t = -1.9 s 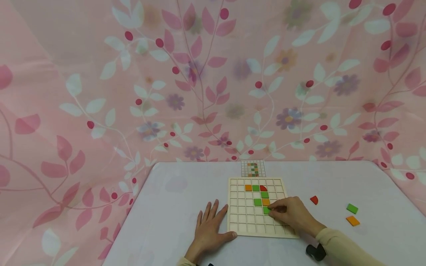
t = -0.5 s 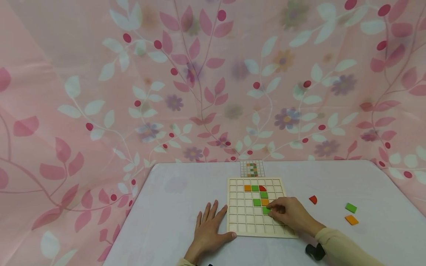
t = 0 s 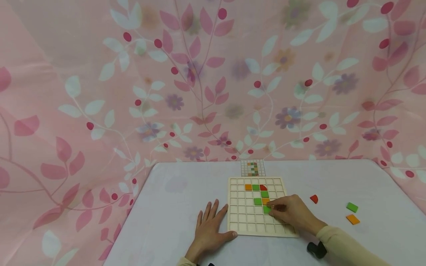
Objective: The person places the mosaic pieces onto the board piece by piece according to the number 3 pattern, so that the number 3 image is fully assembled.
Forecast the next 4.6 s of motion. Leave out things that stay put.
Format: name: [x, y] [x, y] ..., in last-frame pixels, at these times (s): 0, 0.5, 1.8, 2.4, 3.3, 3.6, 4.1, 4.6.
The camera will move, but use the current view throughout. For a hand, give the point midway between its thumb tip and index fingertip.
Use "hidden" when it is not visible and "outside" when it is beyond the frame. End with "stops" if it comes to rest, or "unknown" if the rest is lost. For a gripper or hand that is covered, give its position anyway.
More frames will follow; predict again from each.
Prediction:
red quarter-circle mosaic piece: [314, 199] hidden [315, 199] [315, 198] [299, 199] [293, 200] [284, 205] [274, 213]
right hand: [268, 211] [297, 198] [315, 202] [316, 203] [300, 204] [294, 206] [284, 210] [273, 219]

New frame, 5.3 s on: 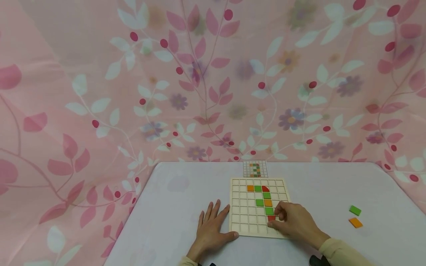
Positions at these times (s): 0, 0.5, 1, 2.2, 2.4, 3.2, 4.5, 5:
green square mosaic piece: [355, 211] [355, 211] [355, 211] [355, 211] [355, 210] [355, 210] [354, 209] [341, 207]
right hand: [271, 223] [270, 222] [271, 224] [299, 214] [317, 210] [359, 209] [358, 213] [342, 209]

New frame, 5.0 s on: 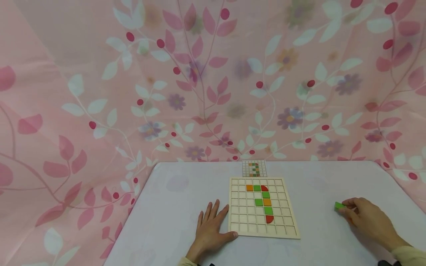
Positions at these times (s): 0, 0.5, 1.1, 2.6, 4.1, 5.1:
green square mosaic piece: [339, 206] [311, 207] [290, 211] [261, 219] stops
right hand: [341, 208] [313, 211] [290, 214] [259, 222] [261, 220] [334, 217]

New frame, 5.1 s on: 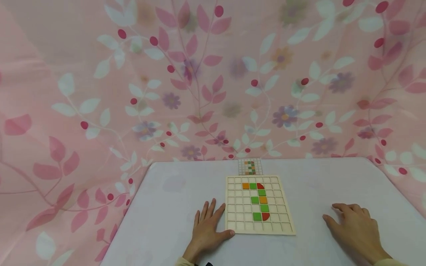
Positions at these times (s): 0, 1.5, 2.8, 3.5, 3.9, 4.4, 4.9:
orange square mosaic piece: hidden [346, 217] [279, 208] [254, 215] [250, 219] stops
right hand: [329, 213] [351, 222] [280, 210] [254, 218] [250, 223] stops

